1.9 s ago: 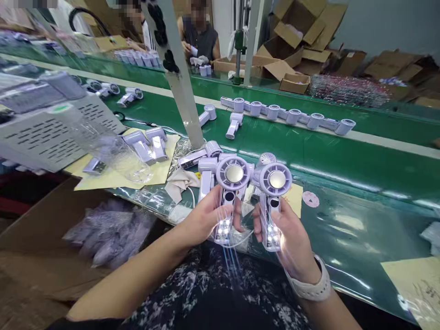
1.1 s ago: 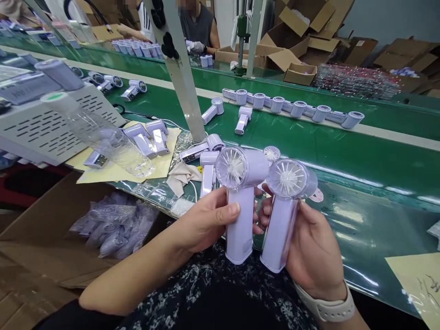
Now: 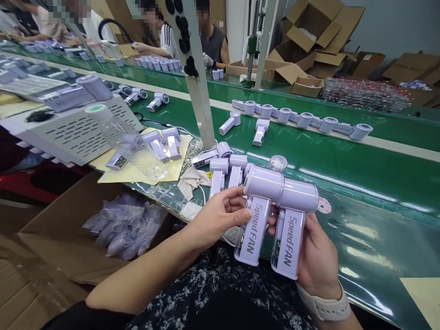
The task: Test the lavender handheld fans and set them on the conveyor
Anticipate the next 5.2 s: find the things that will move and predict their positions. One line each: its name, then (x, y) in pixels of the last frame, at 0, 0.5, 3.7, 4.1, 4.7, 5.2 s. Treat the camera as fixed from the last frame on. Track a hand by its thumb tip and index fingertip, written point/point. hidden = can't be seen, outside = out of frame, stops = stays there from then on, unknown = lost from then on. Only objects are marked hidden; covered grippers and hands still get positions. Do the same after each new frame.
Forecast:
lavender handheld fan: (256, 211) hidden hidden (218, 181) (340, 205) (431, 236)
lavender handheld fan: (292, 223) (291, 237) (394, 228) (415, 251) (364, 210) outside
lavender handheld fan: (277, 166) (277, 166) (277, 166) (277, 166) (277, 166) (250, 159)
lavender handheld fan: (261, 131) (261, 131) (261, 131) (261, 131) (261, 131) (308, 134)
left hand: (261, 214)/(256, 195) (255, 221)/(250, 210) (234, 166)/(231, 161) (197, 161)/(220, 161) (288, 209)/(288, 186) (244, 177)/(240, 154)
right hand: (299, 208)/(288, 199) (279, 252)/(301, 208) (383, 243)/(395, 208) (400, 256)/(390, 193) (340, 222)/(362, 197) (282, 143)/(287, 141)

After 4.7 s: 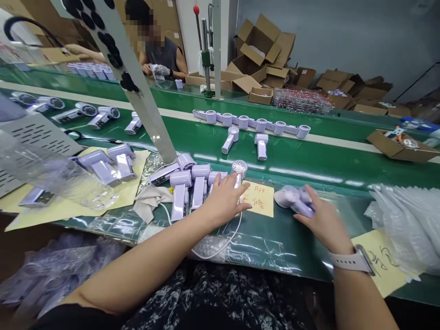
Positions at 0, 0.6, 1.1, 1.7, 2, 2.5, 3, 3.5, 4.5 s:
lavender handheld fan: (289, 199) (344, 210) (344, 210) (344, 210) (344, 210) hidden hidden hidden hidden
lavender handheld fan: (305, 199) (360, 204) (360, 204) (360, 204) hidden hidden hidden hidden hidden
lavender handheld fan: (238, 174) (202, 178) (159, 208) (161, 211) (140, 212) (133, 207) (134, 208) (141, 221) (187, 231)
lavender handheld fan: (230, 139) (230, 139) (216, 153) (160, 204) (119, 209) (77, 216) (52, 209) (72, 211) (183, 203)
lavender handheld fan: (261, 146) (259, 141) (249, 160) (230, 198) (245, 200) (245, 200) (245, 200) (245, 200) hidden
white charging cable: (219, 251) (219, 251) (219, 251) (219, 251) (213, 267) (190, 295) (179, 295) (183, 292) hidden
left hand: (253, 211)/(250, 189) (197, 192)/(195, 168) (154, 197)/(179, 207) (139, 206)/(179, 203) (98, 220)/(162, 209) (73, 201)/(150, 206) (70, 213)/(154, 210) (72, 233)/(164, 219) (178, 220)/(188, 208)
right hand: (296, 212)/(309, 187) (243, 149)/(248, 147) unknown

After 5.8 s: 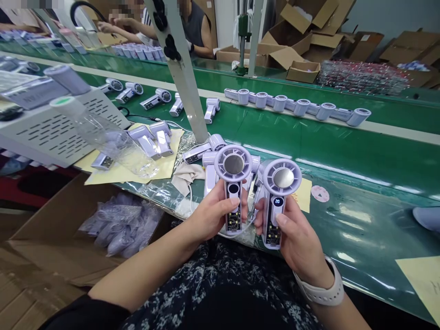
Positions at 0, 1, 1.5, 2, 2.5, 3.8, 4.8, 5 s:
lavender handheld fan: (233, 188) (227, 189) (229, 189) (230, 190) (231, 192) (211, 215) (170, 232) (167, 233)
lavender handheld fan: (276, 200) (274, 201) (273, 203) (272, 204) (271, 206) (238, 208) (201, 224) (198, 226)
left hand: (244, 200)/(241, 190) (237, 204)/(237, 195) (237, 203)/(236, 194) (242, 211)/(237, 194) (242, 214)/(238, 197) (184, 199)/(225, 219) (147, 217)/(187, 240) unknown
right hand: (273, 211)/(267, 197) (268, 209)/(263, 197) (268, 209)/(263, 199) (268, 210)/(263, 200) (266, 211)/(262, 201) (250, 213)/(246, 215) (192, 233)/(214, 184) (191, 225)/(187, 192)

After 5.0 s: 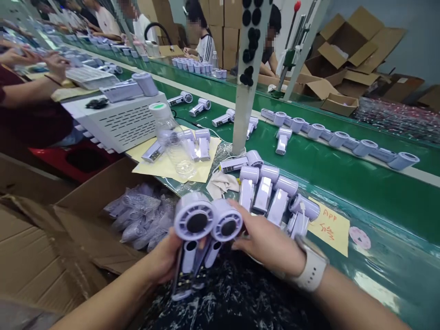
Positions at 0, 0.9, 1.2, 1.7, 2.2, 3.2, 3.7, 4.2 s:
lavender handheld fan: (221, 239) (198, 239) (207, 232) (187, 239) (167, 221) (399, 251) (394, 243) (396, 247)
lavender handheld fan: (251, 240) (220, 246) (229, 238) (204, 242) (183, 215) outside hidden hidden
off-white wiping cloth: (223, 185) (261, 221) (254, 185) (226, 210) (224, 164) stops
right hand: (230, 235)/(228, 200) (238, 224)/(231, 189) (252, 181)/(239, 196) (204, 218)/(196, 202) (237, 174)/(247, 157) (433, 268)/(398, 267) (377, 236)/(357, 220) (355, 230)/(339, 222)

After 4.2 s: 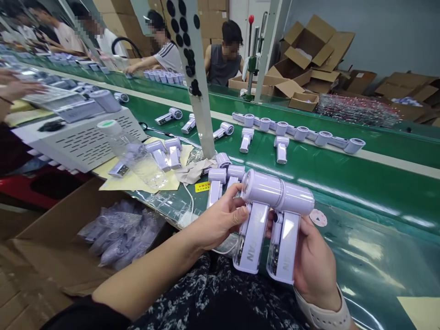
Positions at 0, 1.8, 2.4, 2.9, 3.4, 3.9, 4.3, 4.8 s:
lavender handheld fan: (256, 218) (243, 222) (212, 185) (264, 205) (362, 224) (393, 232) (393, 232) hidden
lavender handheld fan: (289, 227) hidden hidden hidden (392, 230) (405, 225) (405, 225) hidden
lavender handheld fan: (246, 139) (246, 139) (246, 139) (246, 139) (246, 139) (275, 148) (240, 170) (226, 193)
lavender handheld fan: (281, 148) (281, 148) (281, 148) (281, 148) (281, 148) (289, 146) (256, 153) (234, 181)
left hand: (255, 208)/(255, 188) (245, 214)/(253, 236) (240, 202)/(239, 183) (254, 210)/(266, 190) (263, 212)/(265, 190) (204, 209)/(207, 199) (206, 177)/(232, 170) (202, 190)/(220, 185)
right hand: (292, 212)/(282, 207) (325, 238)/(315, 230) (370, 243)/(379, 233) (328, 251)/(332, 190) (363, 236)/(383, 219) (274, 152)/(280, 150) (241, 185)/(245, 171) (242, 193)/(244, 199)

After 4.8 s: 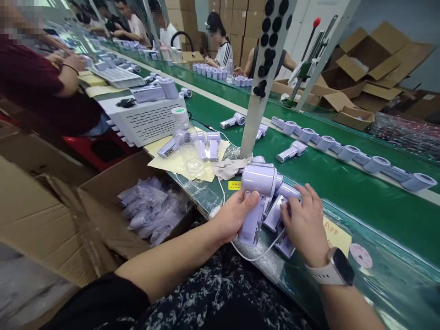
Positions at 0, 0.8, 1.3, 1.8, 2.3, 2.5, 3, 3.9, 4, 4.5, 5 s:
lavender handheld fan: (255, 197) (261, 200) (253, 195) (248, 198) (250, 198) (252, 199) (256, 206) (257, 198) (257, 200) (270, 205) (286, 200)
lavender handheld fan: (269, 188) (273, 194) (268, 184) (268, 188) (273, 190) (275, 192) (278, 195) (278, 195) (278, 196) (287, 199) (304, 201)
white charging cable: (253, 259) (255, 279) (252, 287) (255, 289) (250, 279) (250, 280) (252, 279) (246, 276) (245, 276) (253, 283) (256, 281)
left hand: (262, 194)/(266, 191) (236, 175)/(261, 201) (229, 176)/(259, 200) (219, 174)/(255, 201) (226, 177)/(260, 207) (223, 180)/(260, 209) (229, 198)/(266, 217) (234, 179)/(262, 209) (232, 179)/(261, 208) (240, 190)/(269, 213) (280, 219)/(274, 202)
right hand: (282, 204)/(282, 210) (263, 243)/(261, 262) (263, 241)/(257, 263) (259, 248)/(254, 264) (268, 242)/(262, 267) (270, 242)/(264, 268) (271, 235)/(263, 255) (255, 249)/(254, 282) (256, 249)/(255, 282) (269, 247)/(257, 265) (269, 239)/(261, 260)

